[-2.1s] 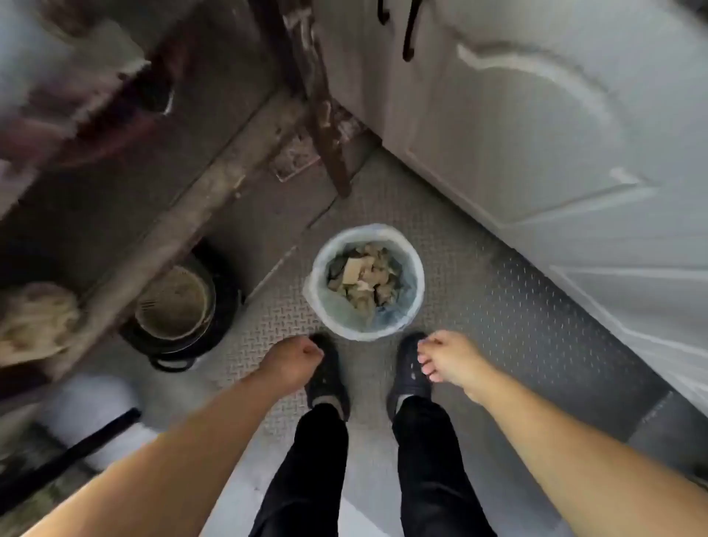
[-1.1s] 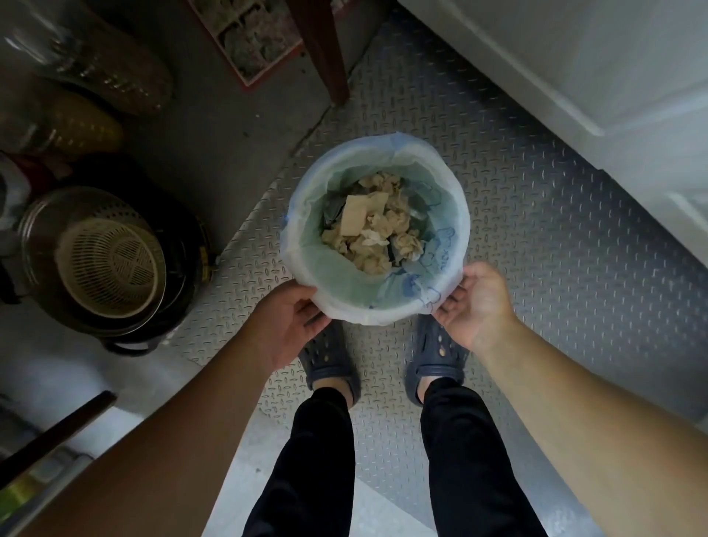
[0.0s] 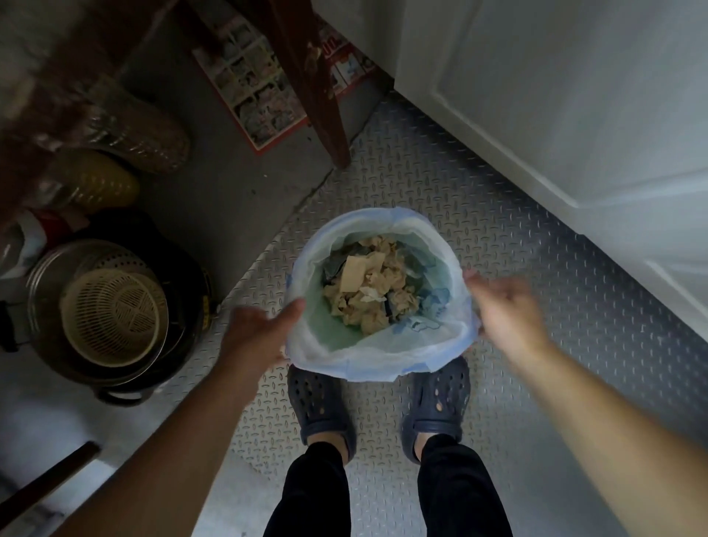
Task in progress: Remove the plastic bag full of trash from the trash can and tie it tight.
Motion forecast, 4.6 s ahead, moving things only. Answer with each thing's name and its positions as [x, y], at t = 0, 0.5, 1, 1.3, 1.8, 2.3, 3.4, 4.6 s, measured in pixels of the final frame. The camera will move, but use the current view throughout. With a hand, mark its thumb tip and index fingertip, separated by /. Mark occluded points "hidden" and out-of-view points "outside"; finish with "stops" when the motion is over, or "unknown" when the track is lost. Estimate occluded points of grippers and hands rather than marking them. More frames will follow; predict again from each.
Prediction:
pale blue plastic trash bag: [382, 295] [376, 299] [374, 298] [374, 312] [377, 303] [379, 303] [384, 297] [367, 281]
left hand: [301, 300]/[279, 321] [323, 225]/[326, 219] [313, 227]/[317, 231] [307, 241]/[310, 232] [309, 293]/[301, 284] [287, 302]/[285, 303] [318, 272]/[285, 268] [333, 273]/[344, 280]
right hand: [463, 270]/[476, 291] [422, 230]/[421, 237] [432, 211]/[431, 219] [443, 243]/[437, 241] [453, 299]/[444, 305] [455, 325]/[461, 329] [447, 316]/[446, 329] [309, 310]/[332, 295]

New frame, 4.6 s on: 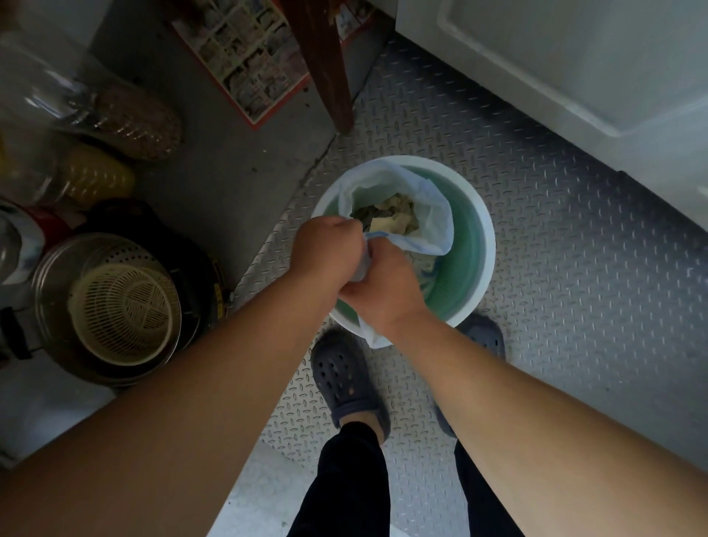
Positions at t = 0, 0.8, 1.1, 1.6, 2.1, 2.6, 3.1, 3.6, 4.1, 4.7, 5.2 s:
pale blue plastic trash bag: [393, 238] [409, 250] [471, 264] hidden hidden hidden hidden hidden hidden hidden outside
left hand: [353, 233]/[366, 241] [301, 417]/[311, 420] outside unknown
right hand: [332, 277]/[354, 259] [407, 238]/[393, 244] [489, 249]/[482, 278] unknown

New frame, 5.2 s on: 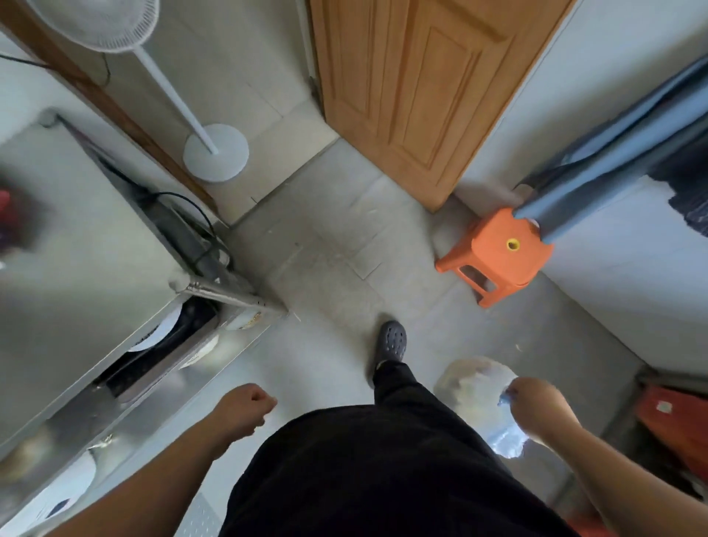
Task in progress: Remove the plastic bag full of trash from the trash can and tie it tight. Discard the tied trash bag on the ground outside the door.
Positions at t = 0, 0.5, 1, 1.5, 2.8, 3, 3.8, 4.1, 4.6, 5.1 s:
pale blue plastic trash bag: [481, 401] [465, 254] [406, 154] [348, 112] [330, 147] [326, 144] [316, 154] stops
left hand: [270, 400]/[265, 410] [292, 280]/[294, 288] [230, 179]/[230, 187] [223, 135]/[227, 142] [277, 176]/[275, 174] [276, 175]/[275, 173] [258, 144]/[257, 142] [226, 109]/[229, 119] [243, 127]/[248, 131] [290, 156]/[302, 161]
right hand: [525, 392]/[494, 387] [487, 224]/[474, 236] [408, 106]/[404, 118] [357, 57]/[346, 62] [335, 124]/[336, 126] [333, 120]/[333, 116] [304, 103]/[308, 108] [287, 59]/[293, 67] [321, 39]/[326, 45] [280, 49]/[275, 34]

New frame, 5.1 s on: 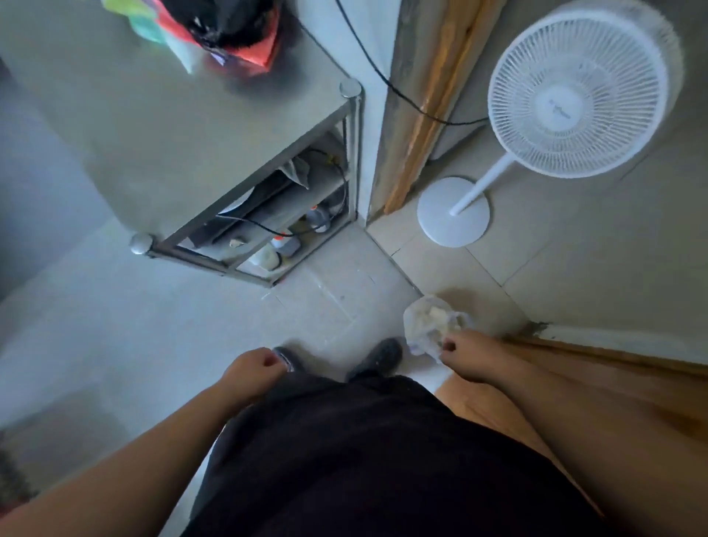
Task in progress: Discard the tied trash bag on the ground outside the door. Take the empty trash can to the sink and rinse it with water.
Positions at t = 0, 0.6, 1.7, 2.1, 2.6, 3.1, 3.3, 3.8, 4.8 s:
left hand: [281, 368]/[274, 383] [37, 504]/[44, 510] outside outside outside outside outside outside outside
right hand: [448, 355]/[453, 359] [184, 335]/[198, 341] outside outside outside outside outside outside outside

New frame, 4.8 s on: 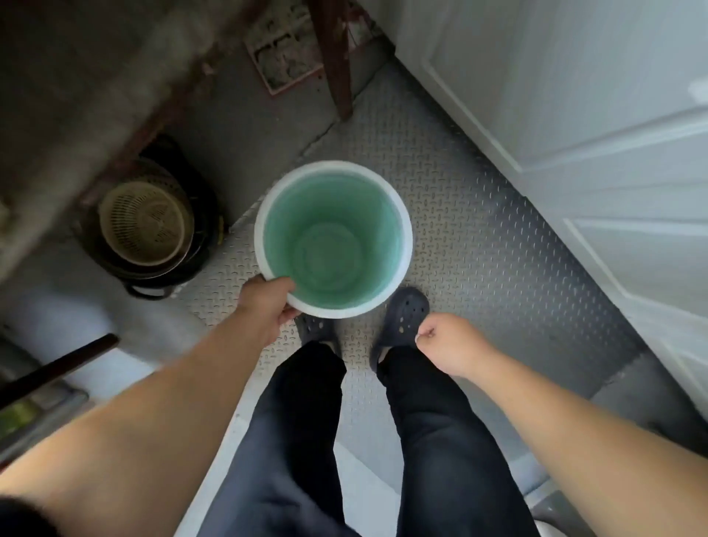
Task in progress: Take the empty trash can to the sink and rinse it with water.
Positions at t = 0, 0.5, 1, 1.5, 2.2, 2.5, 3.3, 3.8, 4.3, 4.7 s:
green trash can with white rim: [333, 239] [134, 439] outside outside outside outside outside outside outside outside
left hand: [293, 286]/[287, 277] outside outside outside outside outside outside outside outside outside
right hand: [422, 337]/[421, 347] outside [563, 520]/outside outside outside outside outside outside outside outside

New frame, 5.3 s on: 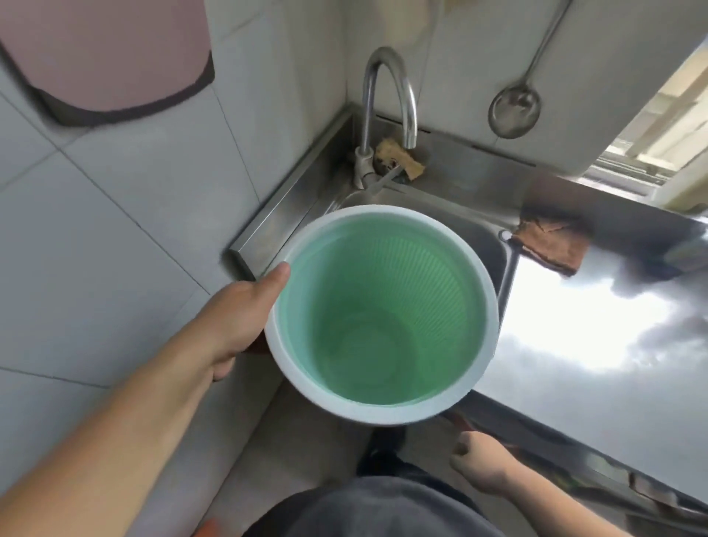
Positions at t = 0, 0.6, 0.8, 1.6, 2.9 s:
green trash can with white rim: [381, 314] [438, 222] [425, 223] [396, 238] [396, 240]
left hand: [290, 262]/[300, 300] [378, 198]/[375, 220] [372, 204]/[368, 221] [340, 211]/[348, 250] [340, 216]/[341, 250]
right hand: [457, 460]/[471, 466] [443, 394]/[454, 405] [436, 388]/[449, 396] [422, 178]/[423, 180] [407, 203]/[396, 193]

